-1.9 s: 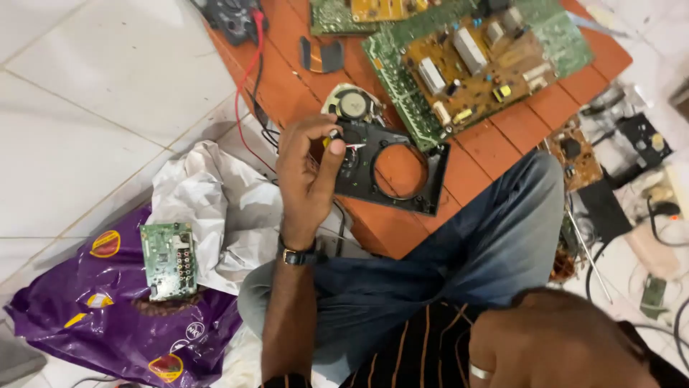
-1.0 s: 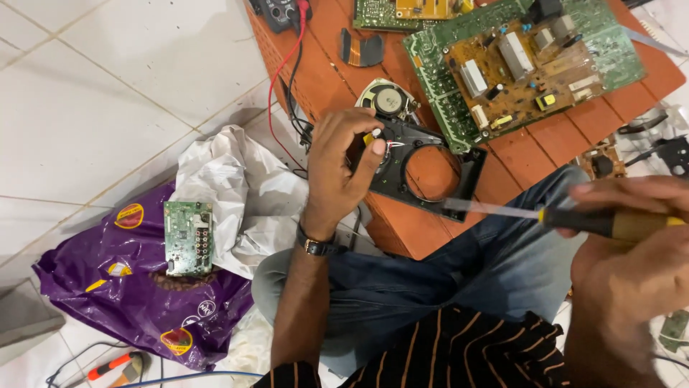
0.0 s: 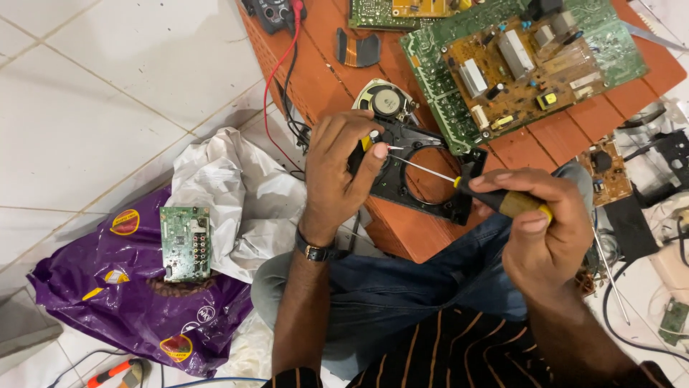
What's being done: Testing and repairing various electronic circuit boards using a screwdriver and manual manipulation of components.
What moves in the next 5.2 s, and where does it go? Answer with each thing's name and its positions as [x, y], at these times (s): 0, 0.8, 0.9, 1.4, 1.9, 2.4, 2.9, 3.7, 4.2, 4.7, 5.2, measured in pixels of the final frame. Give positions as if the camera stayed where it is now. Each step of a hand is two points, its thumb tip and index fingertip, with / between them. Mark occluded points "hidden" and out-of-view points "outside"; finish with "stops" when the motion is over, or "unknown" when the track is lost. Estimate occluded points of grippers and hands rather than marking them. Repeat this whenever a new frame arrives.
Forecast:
yellow and black screwdriver: [474, 189] [417, 159] [424, 151] [451, 246] [386, 232] [374, 216] [408, 204] [420, 198] [427, 198] [446, 194] [444, 192]
black plastic speaker panel with round hole: [419, 171] [395, 190] [395, 189] [427, 168] [424, 161] [421, 164] [419, 164] [416, 164] [418, 165] stops
small capacitor with red and white wires: [374, 137] [368, 146] [374, 144] [379, 148] [374, 143] [372, 142] [369, 143] [368, 147] [372, 153] [383, 153] [384, 150]
left hand: [387, 146]/[382, 133] [391, 162]/[384, 139] [391, 166]/[386, 140] [398, 151]/[392, 143] [393, 146]/[385, 138] [392, 138]/[387, 139] [388, 139]/[385, 144] [385, 144]/[384, 149] [385, 145]/[387, 149] [399, 144]/[398, 149] [398, 155]/[393, 151]
right hand: [530, 214]/[513, 180] [371, 171]/[379, 115] [365, 167]/[380, 98] [416, 254]/[417, 233] [378, 266]/[376, 259] [347, 247]/[349, 235] [378, 247]/[377, 232] [404, 241]/[398, 230] [415, 238]/[411, 231] [437, 239]/[428, 230] [439, 245]/[435, 234]

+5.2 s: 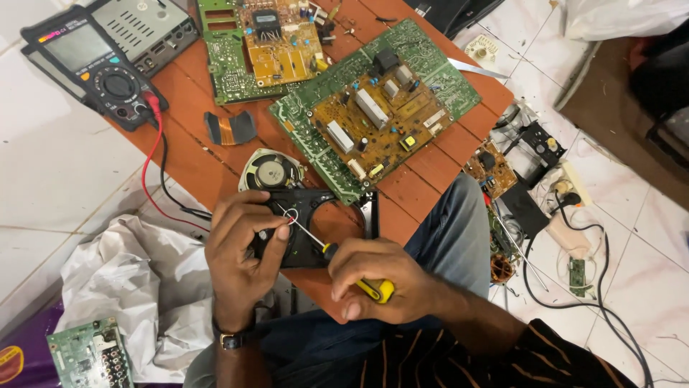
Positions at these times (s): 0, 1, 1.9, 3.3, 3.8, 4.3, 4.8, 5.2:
yellow and black screwdriver: [337, 255] [353, 250] [388, 263] [388, 246] [384, 248] [387, 251] [386, 250] [351, 254]
black plastic speaker panel with round hole: [319, 226] [328, 235] [322, 234] [318, 243] stops
small capacitor with red and white wires: [273, 226] [276, 231] [241, 218] [242, 210] [243, 218] [245, 230] stops
left hand: [289, 227]/[282, 225] [283, 229]/[277, 225] [257, 215]/[254, 204] [257, 220]/[241, 187] [255, 230]/[239, 192] [275, 225]/[266, 213] [270, 224]/[264, 213] [268, 225]/[263, 216]
right hand: [343, 313]/[341, 298] [376, 277]/[368, 279] [422, 296]/[403, 290] [414, 264]/[396, 248] [408, 261]/[391, 249] [399, 267]/[390, 247] [404, 263]/[417, 223] [350, 257]/[367, 234]

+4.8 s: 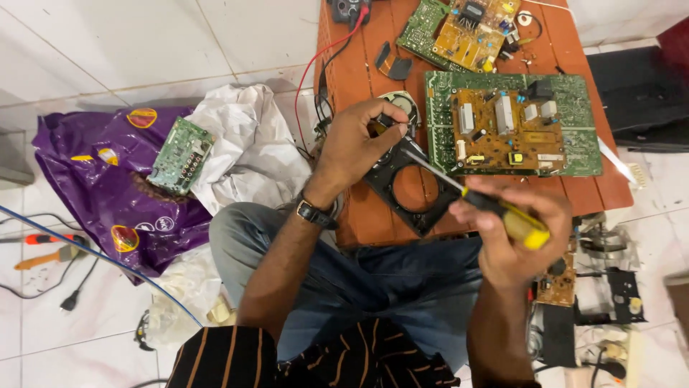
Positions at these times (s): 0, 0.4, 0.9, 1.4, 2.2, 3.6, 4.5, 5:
yellow and black screwdriver: [474, 197] [451, 173] [420, 101] [402, 64] [427, 97] [464, 193] [455, 211] [466, 212]
small capacitor with red and white wires: [382, 122] [381, 121] [384, 127] [381, 126] [375, 127] [373, 102] [382, 111] [411, 78]
small round speaker: [399, 107] [399, 107] [399, 107] [399, 107] [399, 107] [399, 107] [399, 107] [424, 99]
left hand: [400, 131]/[402, 121] [398, 131]/[400, 122] [398, 135]/[396, 127] [395, 130]/[393, 125] [394, 131]/[392, 129] [396, 103]/[397, 97] [400, 115]/[407, 105] [431, 93]/[443, 83]
right hand: [480, 215]/[515, 194] [448, 176]/[477, 164] [379, 98]/[408, 58] [378, 37]/[392, 43] [420, 77]/[423, 76] [504, 213]/[487, 192] [461, 225]/[466, 207] [471, 230]/[474, 212]

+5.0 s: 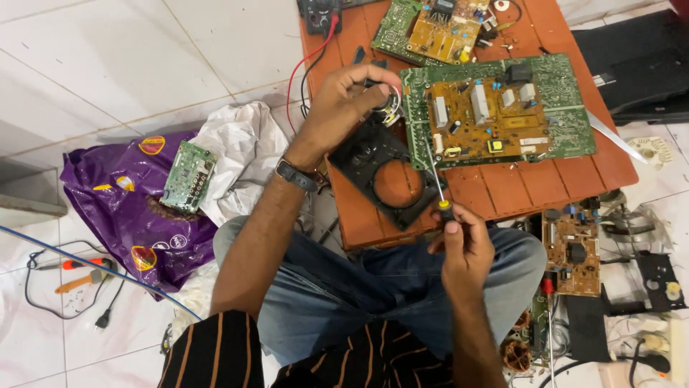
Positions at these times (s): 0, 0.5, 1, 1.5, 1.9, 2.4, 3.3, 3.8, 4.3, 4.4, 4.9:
yellow and black screwdriver: [445, 208] [444, 211] [435, 208] [412, 192] [413, 186] [415, 184] [406, 178] [403, 170] [411, 129] [406, 118] [360, 82]
small capacitor with red and white wires: [372, 84] [367, 91] [348, 116] [346, 109] [346, 109] [346, 109] hidden hidden hidden hidden hidden
left hand: [387, 96]/[397, 86] [376, 104]/[387, 80] [334, 120]/[345, 82] [359, 141]/[370, 122] [364, 144]/[375, 118] [369, 152]/[386, 121] [378, 154]/[389, 129] [378, 154]/[387, 130] [369, 159]/[384, 131] stops
right hand: [451, 225]/[453, 207] [447, 227]/[452, 209] [436, 230]/[448, 205] [423, 200]/[422, 186] [413, 194]/[410, 174] [416, 193]/[411, 174] [405, 188]/[401, 168] [395, 201]/[397, 166] [387, 131]/[393, 123] [379, 118]/[388, 120] [334, 64]/[369, 89]

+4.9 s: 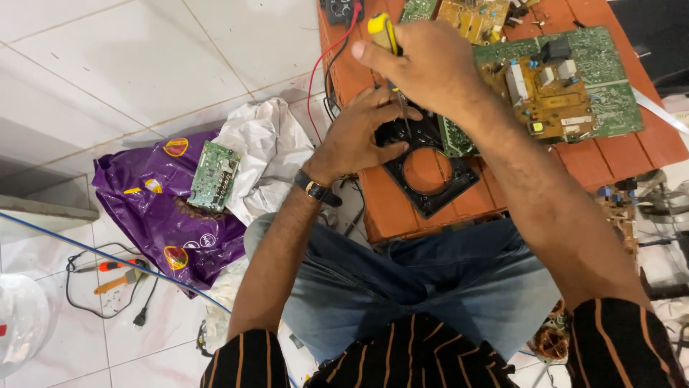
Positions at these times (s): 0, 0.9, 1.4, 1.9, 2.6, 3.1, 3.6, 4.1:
yellow and black screwdriver: [390, 67] [418, 82] [440, 99] [397, 63] [429, 74] [378, 56] [369, 62] [365, 71]
left hand: [400, 150]/[417, 119] [403, 149]/[415, 122] [404, 145]/[419, 122] [402, 148]/[416, 119] [402, 140]/[416, 105] [389, 149]/[403, 112] [388, 150]/[409, 118] [387, 150]/[410, 120]
right hand: [362, 50]/[399, 74] [395, 79]/[416, 100] [420, 92]/[433, 107] [369, 61]/[403, 82] [407, 84]/[423, 77] [360, 59]/[379, 83] [345, 52]/[370, 85] [340, 62]/[367, 91]

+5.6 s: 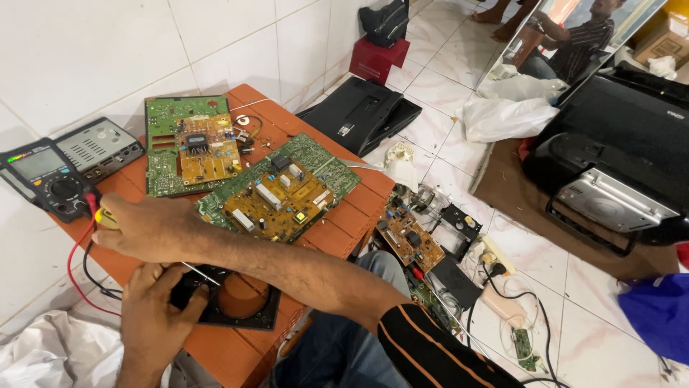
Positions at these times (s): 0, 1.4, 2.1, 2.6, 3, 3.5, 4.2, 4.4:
yellow and black screwdriver: [142, 239] [148, 245] [152, 236] [154, 241] [145, 255] [146, 250] [145, 248] [150, 244]
black plastic speaker panel with round hole: [226, 295] [225, 298] [233, 295] [243, 293] [228, 301] stops
right hand: [103, 234]/[121, 221] [115, 254]/[125, 234] [119, 254]/[120, 228] [137, 265]/[120, 248] [115, 251]/[104, 242] [104, 239]/[111, 236] [106, 232]/[119, 240] [112, 227]/[125, 236]

